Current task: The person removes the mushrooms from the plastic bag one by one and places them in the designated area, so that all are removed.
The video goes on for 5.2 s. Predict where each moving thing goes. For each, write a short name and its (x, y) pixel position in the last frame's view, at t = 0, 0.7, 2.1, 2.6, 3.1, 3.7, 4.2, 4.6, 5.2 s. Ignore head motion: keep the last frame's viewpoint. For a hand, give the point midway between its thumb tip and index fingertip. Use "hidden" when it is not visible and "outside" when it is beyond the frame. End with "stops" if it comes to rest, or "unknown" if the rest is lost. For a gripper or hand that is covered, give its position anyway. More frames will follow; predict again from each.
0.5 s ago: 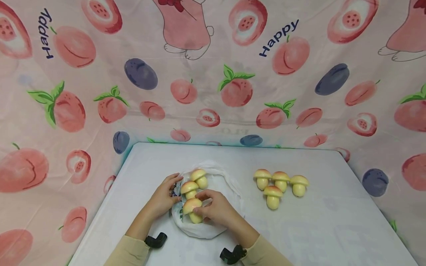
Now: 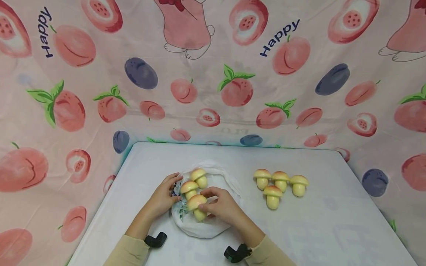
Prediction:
yellow toy mushroom with reddish cap: (198, 206) (208, 204) (237, 202) (250, 203) (269, 201) (284, 203) (292, 204) stops
right hand: (199, 201) (210, 197) (240, 196) (253, 196) (271, 194) (286, 196) (295, 197) stops

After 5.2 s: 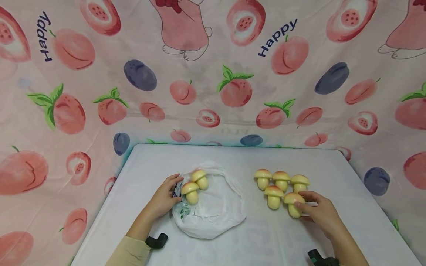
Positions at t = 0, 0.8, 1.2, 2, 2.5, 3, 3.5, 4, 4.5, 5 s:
right hand: (296, 197) (295, 195) (295, 194) (299, 195) (305, 194) (304, 189) (295, 184) (278, 178) (260, 177) (246, 176)

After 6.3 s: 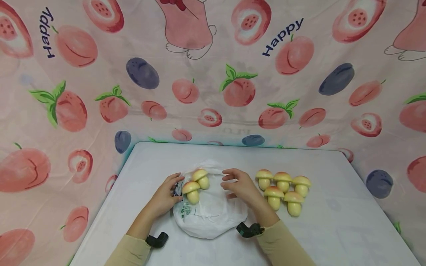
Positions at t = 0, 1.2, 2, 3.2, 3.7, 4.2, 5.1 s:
yellow toy mushroom with reddish cap: (201, 178) (201, 178) (200, 178) (205, 181) (207, 181) (209, 182) (217, 186)
right hand: (223, 178) (207, 174) (203, 173) (207, 174) (209, 175) (211, 176) (220, 181)

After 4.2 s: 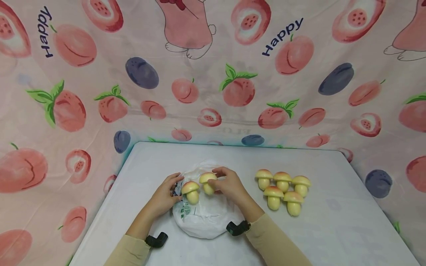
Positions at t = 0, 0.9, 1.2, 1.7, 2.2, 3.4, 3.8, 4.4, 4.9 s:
yellow toy mushroom with reddish cap: (208, 183) (216, 186) (222, 188) (227, 192) (234, 194) (257, 206) (262, 210) (269, 217) (273, 220)
right hand: (211, 176) (219, 181) (224, 183) (230, 186) (237, 188) (259, 200) (265, 203) (272, 210) (275, 213)

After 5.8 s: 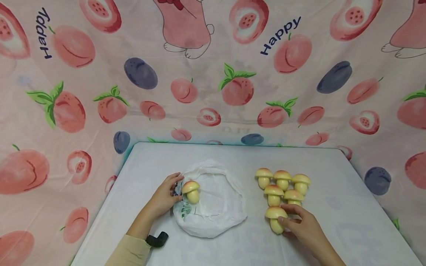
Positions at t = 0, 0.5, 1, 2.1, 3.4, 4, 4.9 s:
right hand: (279, 211) (279, 211) (280, 211) (284, 201) (247, 192) (226, 190) (206, 187)

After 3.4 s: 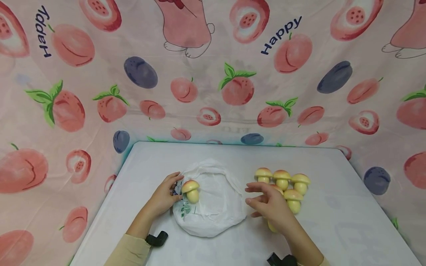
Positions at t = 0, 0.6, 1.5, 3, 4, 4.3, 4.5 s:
right hand: (247, 192) (226, 189) (206, 187) (195, 185) (194, 187) stops

